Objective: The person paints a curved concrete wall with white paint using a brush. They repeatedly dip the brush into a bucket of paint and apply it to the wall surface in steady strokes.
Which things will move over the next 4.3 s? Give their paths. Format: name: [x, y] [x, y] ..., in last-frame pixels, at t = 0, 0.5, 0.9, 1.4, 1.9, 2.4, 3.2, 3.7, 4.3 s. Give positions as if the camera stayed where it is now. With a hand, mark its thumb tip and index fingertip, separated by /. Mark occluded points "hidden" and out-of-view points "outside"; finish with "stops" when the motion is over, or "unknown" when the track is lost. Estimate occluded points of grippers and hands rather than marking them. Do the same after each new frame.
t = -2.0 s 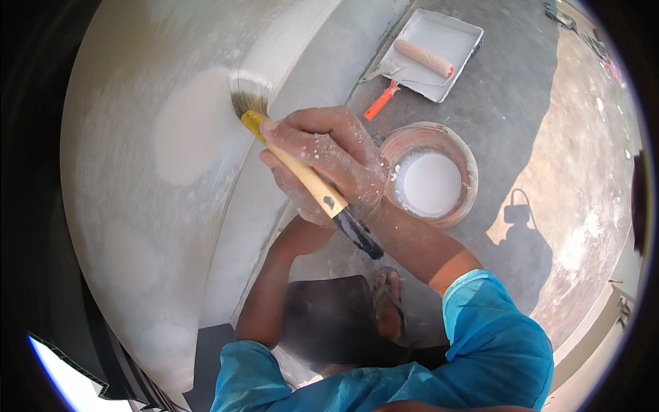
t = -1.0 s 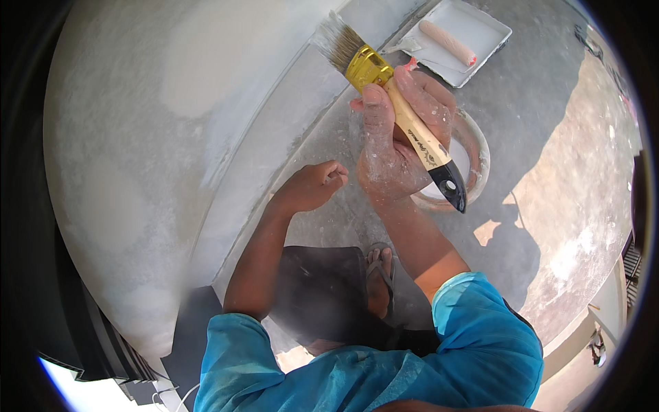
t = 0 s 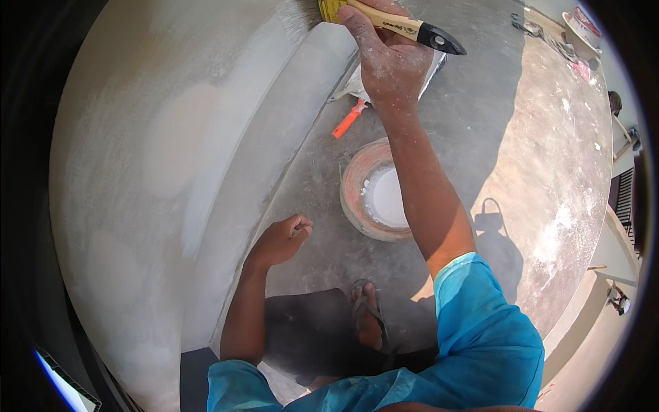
wooden-handled paintbrush with gold ferrule and black tip: [376, 19] [349, 37] [305, 140] outside [396, 169] [387, 179] [405, 183] [361, 152] [194, 247]
left hand: [310, 230]/[307, 227] [305, 232]/[302, 228] [300, 234]/[297, 230] [290, 244]/[288, 240] [339, 298]/[336, 289] [345, 333]/[349, 320] [353, 332]/[354, 318] [328, 278]/[325, 276] [306, 266]/[309, 253]
right hand: [341, 16]/outside [293, 42]/[307, 22] [274, 143]/[274, 121] outside [384, 185]/[388, 169] [387, 186]/[385, 176] [408, 167]/[406, 175] [369, 157]/[361, 132] [141, 240]/[134, 194]

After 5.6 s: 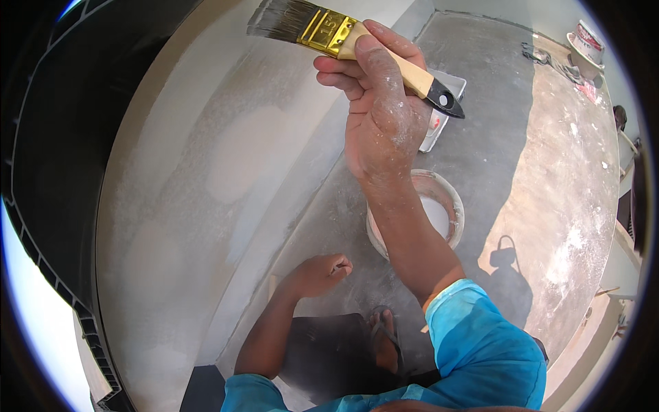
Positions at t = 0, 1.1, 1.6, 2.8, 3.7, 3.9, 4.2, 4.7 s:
wooden-handled paintbrush with gold ferrule and black tip: [357, 45] [358, 3] [349, 12] [309, 58] [281, 83] [303, 87] [276, 66] [278, 78]
right hand: [361, 37]/[362, 29] outside outside [261, 42]/[285, 42] [254, 92]/[267, 72] [290, 82]/[302, 61] [249, 73]/[260, 51] [263, 75]/[271, 61]

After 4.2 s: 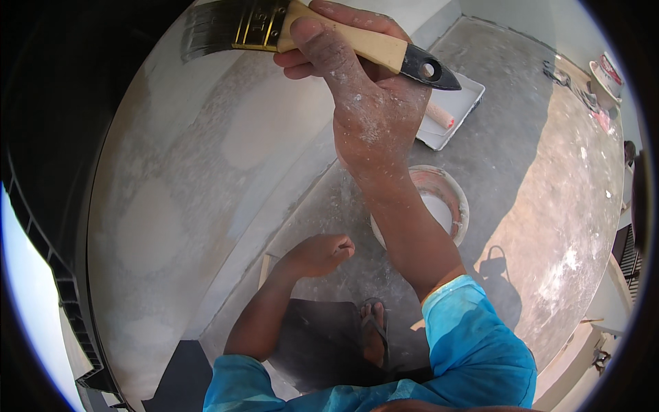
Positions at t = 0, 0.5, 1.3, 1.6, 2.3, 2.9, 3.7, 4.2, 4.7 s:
wooden-handled paintbrush with gold ferrule and black tip: [319, 33] [319, 46] [332, 14] [346, 4] [432, 5] [486, 10] [267, 142] [515, 9] [360, 64]
right hand: [290, 34]/[302, 16] [305, 38]/[312, 28] [287, 10]/[322, 2] outside outside outside [237, 121]/[235, 91] outside [295, 76]/[311, 44]

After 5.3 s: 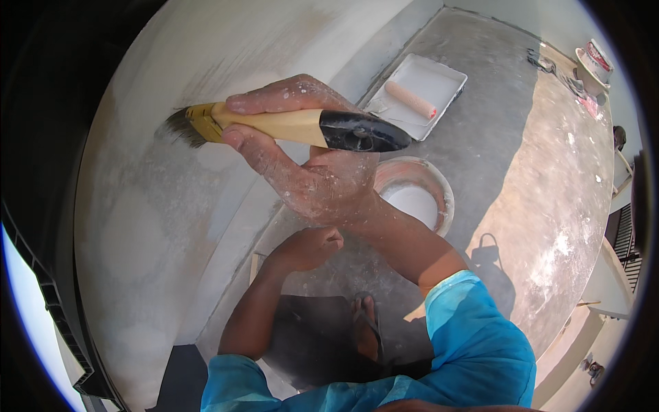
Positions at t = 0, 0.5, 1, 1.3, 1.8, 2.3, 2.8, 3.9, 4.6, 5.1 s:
wooden-handled paintbrush with gold ferrule and black tip: [280, 126] [262, 166] [276, 213] [420, 36] [377, 43] [289, 221] [276, 237] [276, 248] [463, 95] [488, 163]
left hand: [334, 245]/[333, 240] [329, 244]/[327, 234] [340, 243]/[336, 240] [344, 242]/[340, 240] [344, 242]/[339, 240] [338, 241]/[335, 236] [341, 242]/[337, 238] [343, 241]/[337, 238] [360, 255]/[356, 250] [360, 243]/[347, 245]
right hand: [227, 146]/[235, 123] [208, 164]/[214, 141] [252, 179]/[248, 163] [374, 28]/[378, 21] [351, 41]/[358, 30] [263, 190]/[266, 178] [248, 205]/[245, 186] [269, 236]/[267, 227] [462, 83]/[464, 97] [486, 149]/[485, 156]

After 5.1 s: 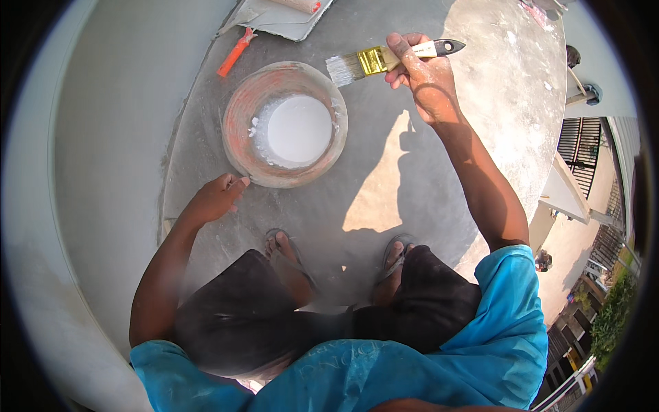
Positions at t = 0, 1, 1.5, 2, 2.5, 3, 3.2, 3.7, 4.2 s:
wooden-handled paintbrush with gold ferrule and black tip: [394, 57] hidden hidden hidden [290, 128] [129, 263] [104, 246] [82, 331] hidden
round reddish bucket of white paint: [285, 125] [266, 152] stops
small folded gray-white piece of sandpaper: hidden [329, 305] [342, 305] [282, 229] [243, 237] stops
left hand: [246, 184]/[237, 186] [247, 184]/[251, 179] [325, 307]/[339, 305] [279, 251]/[276, 244] [230, 263]/[227, 258] [234, 322]/[231, 314] [210, 288]/[211, 279] [203, 288]/[207, 279] [202, 284]/[207, 274]

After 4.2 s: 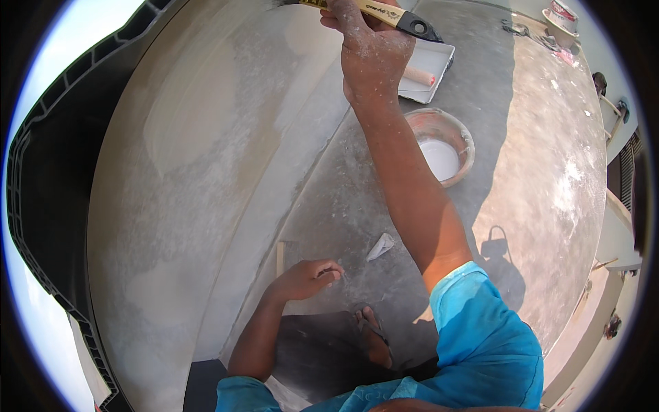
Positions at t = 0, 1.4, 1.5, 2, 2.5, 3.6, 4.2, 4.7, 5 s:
wooden-handled paintbrush with gold ferrule and black tip: [362, 7] [399, 33] [338, 86] [417, 31] [321, 24] [296, 217] [272, 280] [266, 235] [291, 200]
left hand: [339, 275]/[341, 273] [346, 271]/[347, 267] [347, 269]/[347, 264] [348, 269]/[348, 264] [346, 267]/[346, 263] [348, 266]/[348, 259] [333, 262]/[332, 247] [348, 266]/[347, 261] [348, 266]/[347, 262]
right hand: [334, 3]/outside [350, 34]/[358, 17] [305, 90]/[308, 71] [358, 15]/[365, 2] [286, 29]/[293, 8] [273, 216]/[281, 192] [241, 266]/[241, 245] [236, 215]/[243, 192] [345, 14]/[356, 2]

